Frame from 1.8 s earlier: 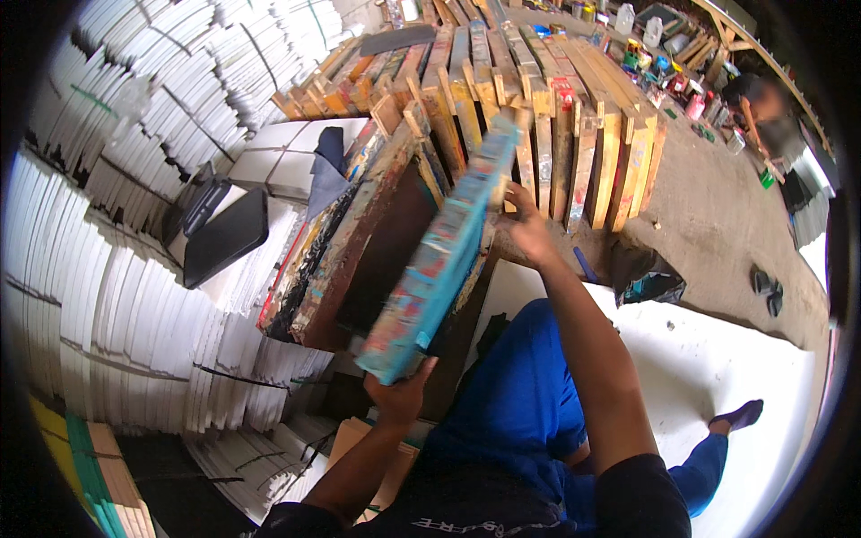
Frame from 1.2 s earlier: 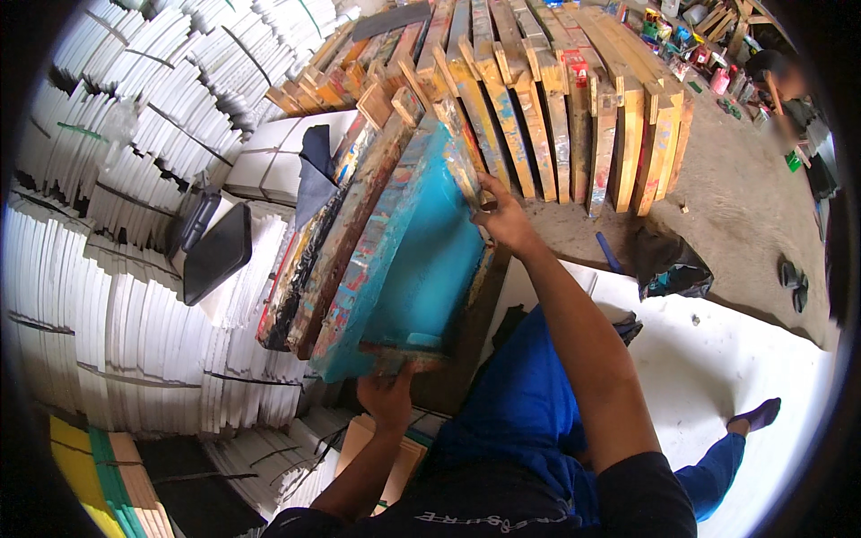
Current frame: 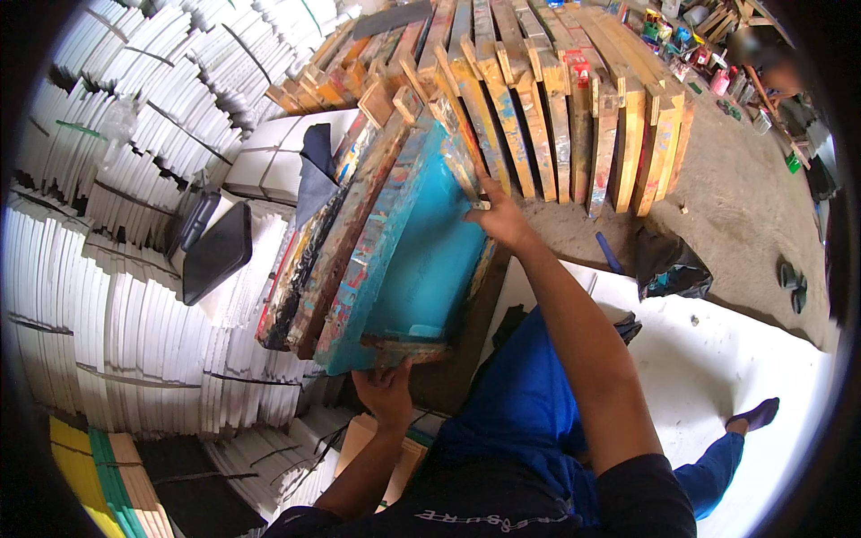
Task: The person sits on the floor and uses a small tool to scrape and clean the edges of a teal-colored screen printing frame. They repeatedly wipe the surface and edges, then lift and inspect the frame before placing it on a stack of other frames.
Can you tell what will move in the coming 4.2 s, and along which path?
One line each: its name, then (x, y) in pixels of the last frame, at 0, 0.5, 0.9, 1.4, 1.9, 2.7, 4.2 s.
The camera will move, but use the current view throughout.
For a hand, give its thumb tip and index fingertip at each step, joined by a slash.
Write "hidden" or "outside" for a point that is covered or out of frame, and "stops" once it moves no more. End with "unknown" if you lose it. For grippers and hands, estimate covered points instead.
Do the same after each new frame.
teal screen printing frame: (412, 253) (412, 246) (415, 242) (415, 242) (415, 241) (429, 244) (704, 303)
left hand: (406, 362)/(365, 346) (432, 367)/(429, 367) (508, 333)/(505, 351) (424, 361)/(410, 353) (408, 355)/(376, 342) (412, 341)/(391, 326) (676, 223)/(672, 216)
right hand: (465, 217)/(481, 166) (464, 235)/(476, 180) (515, 262)/(519, 225) (484, 289)/(485, 281) (429, 363)/(416, 335) (440, 367)/(427, 335) (758, 348)/(769, 338)

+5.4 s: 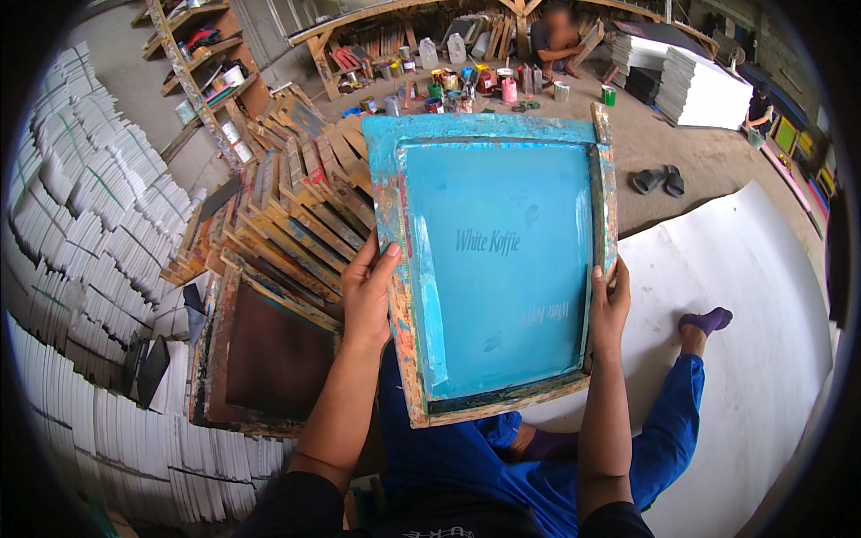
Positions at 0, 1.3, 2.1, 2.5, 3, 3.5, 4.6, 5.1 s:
teal screen printing frame: (499, 266) (570, 291) (570, 325) (586, 330) (588, 337) stops
left hand: (396, 246)/(390, 221) (487, 255)/(487, 246) (512, 273)/(514, 288) (529, 276)/(536, 296) (534, 282)/(539, 303) (529, 279)/(540, 300) stops
right hand: (600, 269)/(612, 255) (636, 321)/(652, 314) (625, 346)/(638, 324) (641, 347)/(656, 324) (639, 351)/(653, 331) (636, 351)/(646, 332) stops

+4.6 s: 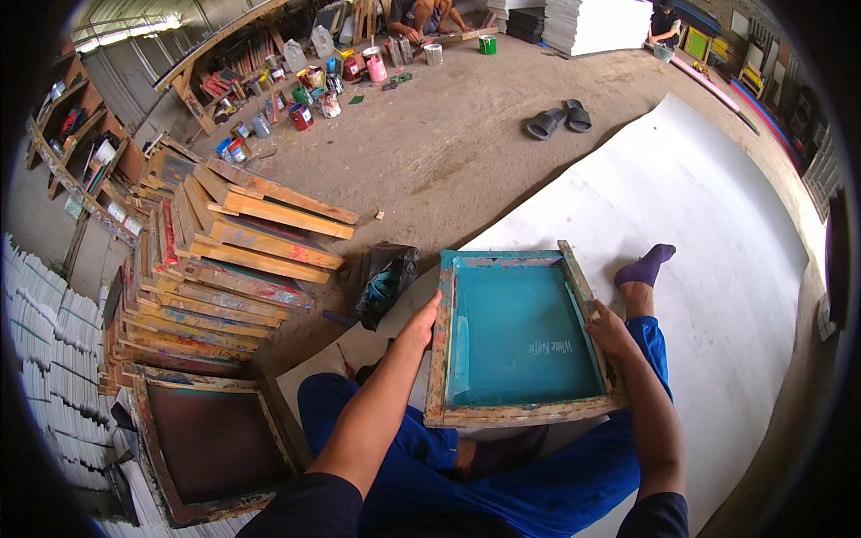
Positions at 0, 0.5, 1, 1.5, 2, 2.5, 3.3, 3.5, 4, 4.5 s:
left hand: (440, 286)/(459, 300) (439, 286)/(457, 300) (439, 286)/(457, 300) (438, 286)/(456, 300) (438, 286)/(456, 302) (439, 280)/(437, 283) (439, 288)/(434, 282) (439, 292)/(433, 290) (443, 300)/(440, 298) (445, 302)/(441, 300)
right hand: (587, 327)/(593, 300) (586, 327)/(592, 300) (584, 328)/(591, 302) (583, 328)/(587, 303) (581, 331)/(588, 306) (582, 324)/(596, 299) (575, 331)/(592, 311) (572, 337)/(589, 319) (563, 349)/(576, 338) (523, 339)/(531, 322)

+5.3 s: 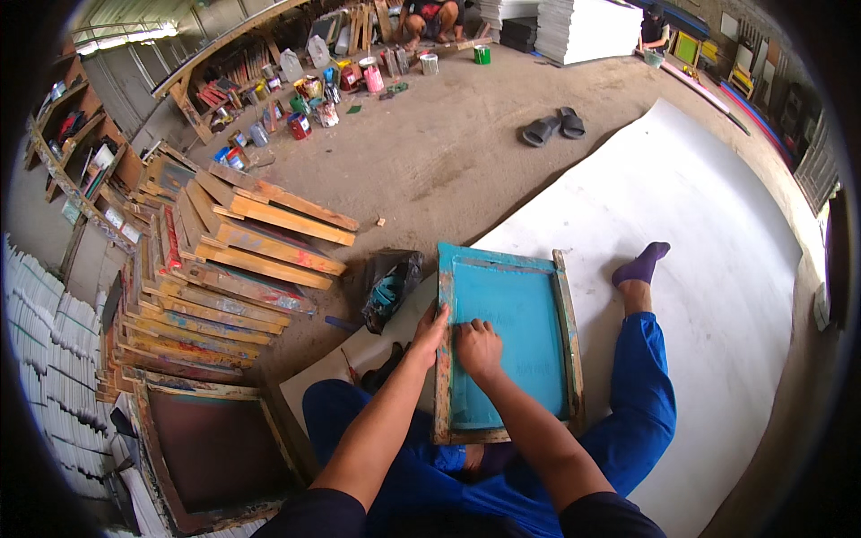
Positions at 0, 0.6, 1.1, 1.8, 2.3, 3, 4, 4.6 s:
left hand: (448, 302)/(443, 300) (446, 307)/(445, 306) (456, 325)/(446, 307) (445, 333)/(431, 312) (448, 334)/(436, 314) (454, 329)/(443, 310) (455, 325)/(445, 311) (456, 322)/(444, 312)
right hand: (462, 332)/(465, 332) (465, 334)/(467, 333) (562, 328)/(578, 314) (562, 333)/(573, 332) (563, 331)/(574, 330) (474, 394)/(476, 386) (456, 393)/(457, 386) (459, 395)/(458, 388)

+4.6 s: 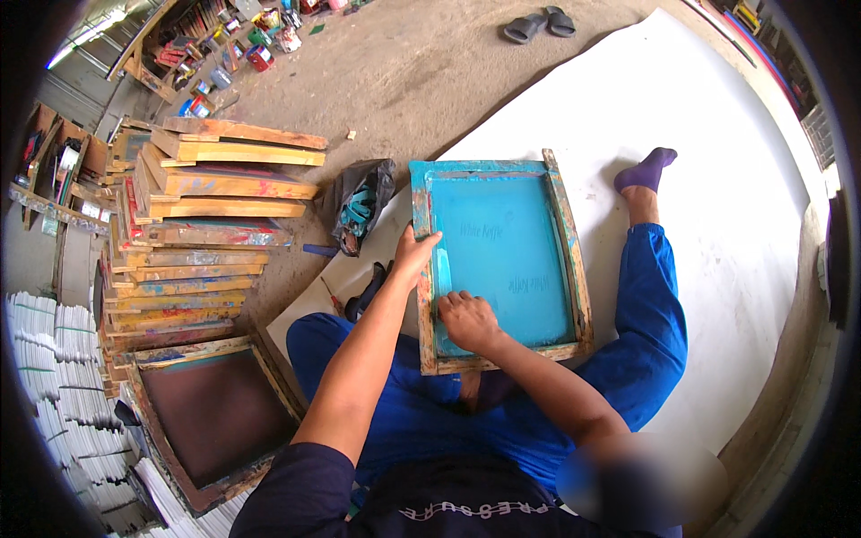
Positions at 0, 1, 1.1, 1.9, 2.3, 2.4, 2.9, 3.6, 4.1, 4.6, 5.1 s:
teal screen printing frame: (498, 262) (497, 265) (499, 265) (495, 260) (499, 246) (500, 237) (500, 219) stops
left hand: (440, 234)/(427, 224) (432, 252)/(426, 231) (431, 252)/(425, 231) (426, 256)/(428, 234) (424, 252)/(424, 220) (421, 249)/(419, 209) (411, 244)/(408, 192) stops
right hand: (450, 317)/(448, 308) (458, 265)/(460, 254) (454, 264)/(456, 252) (522, 234)/(544, 213) (573, 228)/(588, 226) (577, 223)/(591, 220) (591, 220)/(600, 212) (589, 221)/(598, 214) stops

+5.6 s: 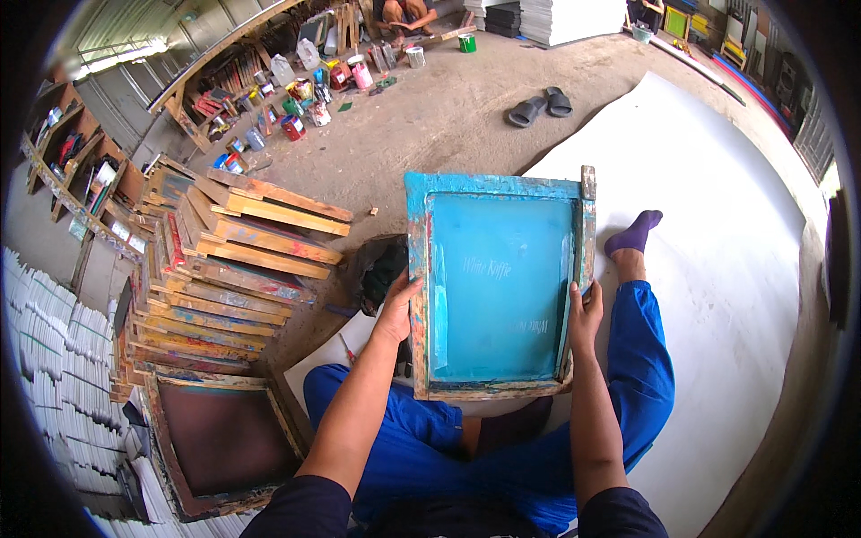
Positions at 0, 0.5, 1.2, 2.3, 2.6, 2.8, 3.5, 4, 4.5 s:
teal screen printing frame: (499, 286) (499, 289) (468, 280) (231, 308) (214, 323) (204, 335) (190, 374) (206, 390) (224, 416)
left hand: (419, 281)/(424, 264) (415, 278)/(426, 270) (385, 272)/(392, 266) (206, 379)/(202, 365) (199, 400)/(194, 387) (198, 413)/(192, 401) (198, 446)/(191, 434) (228, 470)/(217, 461) (273, 491)/(260, 491)
right hand: (574, 285)/(588, 276) (573, 284)/(588, 276) (550, 269)/(562, 263) (303, 274)/(310, 227) (277, 288)/(279, 242) (265, 297)/(266, 252) (244, 333)/(236, 292) (261, 329)/(263, 311) (259, 362)/(251, 346)

